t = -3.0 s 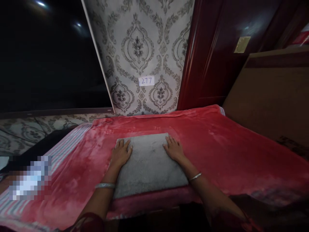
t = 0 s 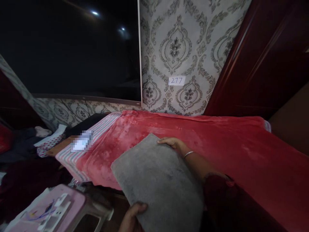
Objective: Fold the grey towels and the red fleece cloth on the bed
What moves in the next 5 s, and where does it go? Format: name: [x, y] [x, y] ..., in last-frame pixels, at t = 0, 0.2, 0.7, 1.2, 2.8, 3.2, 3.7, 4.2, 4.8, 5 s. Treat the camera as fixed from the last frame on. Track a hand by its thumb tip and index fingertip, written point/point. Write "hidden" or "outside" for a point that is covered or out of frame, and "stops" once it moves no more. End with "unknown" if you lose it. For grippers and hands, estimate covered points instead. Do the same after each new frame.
grey towel: [157, 184] [157, 183] [160, 178] [175, 144] [165, 155] [164, 148] stops
left hand: [144, 204]/[147, 189] [145, 202]/[145, 191] [140, 192]/[141, 181] [135, 129]/[146, 132] [142, 132]/[139, 127] [142, 130]/[140, 127] [179, 157]/[177, 145] [157, 150]/[151, 140] [167, 143]/[167, 135] [167, 145]/[167, 137]
right hand: [156, 144]/[157, 146] [159, 146]/[156, 145] [165, 144]/[159, 137] [199, 147]/[199, 142] [186, 141]/[186, 142] [190, 141]/[187, 145] [186, 150]/[184, 147] [186, 151]/[185, 149] [172, 148]/[171, 139] [170, 151]/[170, 142]

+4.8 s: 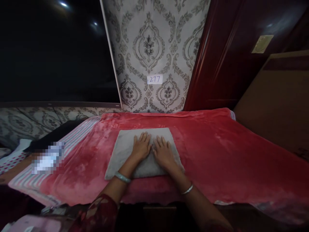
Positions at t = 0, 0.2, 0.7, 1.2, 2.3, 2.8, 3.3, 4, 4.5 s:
left hand: [149, 145]/[150, 136] [150, 147]/[150, 138] [126, 134]/[122, 130] [143, 139]/[141, 133] [146, 162]/[143, 150] [116, 159]/[114, 151] [163, 146]/[161, 137] [130, 134]/[125, 130] [157, 137]/[156, 131]
right hand: [154, 149]/[153, 140] [153, 153]/[153, 143] [153, 153]/[153, 143] [150, 137]/[151, 131] [151, 160]/[150, 149] [153, 158]/[152, 148] [166, 134]/[166, 129] [166, 132]/[165, 128] [160, 135]/[158, 130]

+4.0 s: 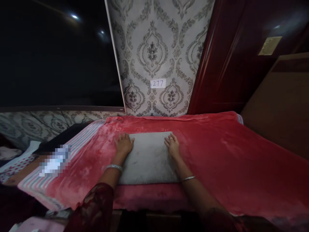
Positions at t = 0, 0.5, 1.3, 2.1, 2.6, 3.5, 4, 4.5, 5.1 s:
grey towel: [149, 157] [149, 157] [149, 157] [149, 157] [149, 157] [149, 157] [146, 158] [151, 161] [133, 145]
left hand: [134, 138]/[129, 133] [160, 141]/[160, 135] [148, 148]/[148, 139] [121, 164]/[119, 155] [151, 141]/[150, 134] [124, 139]/[123, 139] [127, 150]/[124, 152] [130, 153]/[130, 143] [112, 155]/[127, 155]
right hand: [170, 136]/[169, 132] [164, 139]/[162, 134] [166, 135]/[165, 127] [168, 149]/[167, 143] [158, 135]/[158, 129] [156, 141]/[156, 135] [156, 140]/[156, 132] [134, 146]/[118, 143] [133, 115]/[134, 110]

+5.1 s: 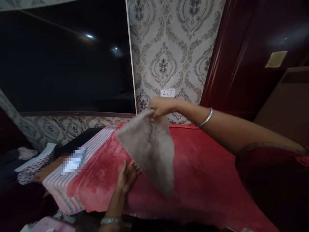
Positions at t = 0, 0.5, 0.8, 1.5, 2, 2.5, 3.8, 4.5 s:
grey towel: [152, 147] [161, 152] [168, 166] [165, 163] stops
left hand: [129, 157]/[141, 158] [135, 162]/[138, 161] [144, 162]/[144, 161] [135, 155]/[131, 148] [163, 150]/[161, 144] [150, 147]/[149, 142] [145, 152]/[144, 145] [151, 168]/[151, 159]
right hand: [150, 120]/[150, 116] [180, 135]/[180, 135] [188, 152]/[187, 157] [192, 156]/[191, 151] [167, 151]/[166, 145] [167, 151]/[166, 145] [184, 153]/[186, 145] [196, 177]/[195, 165]

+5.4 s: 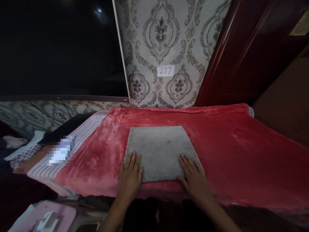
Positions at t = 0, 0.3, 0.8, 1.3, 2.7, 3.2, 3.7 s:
grey towel: [159, 152] [159, 152] [159, 152] [159, 152] [160, 152] [173, 164] [171, 162]
left hand: [139, 168]/[140, 156] [137, 157]/[140, 146] [142, 143]/[141, 135] [142, 142]/[141, 134] [136, 138]/[136, 138] [137, 164]/[139, 163] unknown
right hand: [179, 174]/[178, 159] [170, 152]/[166, 141] [161, 140]/[162, 132] [161, 152]/[161, 140] [185, 141]/[182, 139] [196, 131]/[194, 126] [212, 165]/[208, 158]

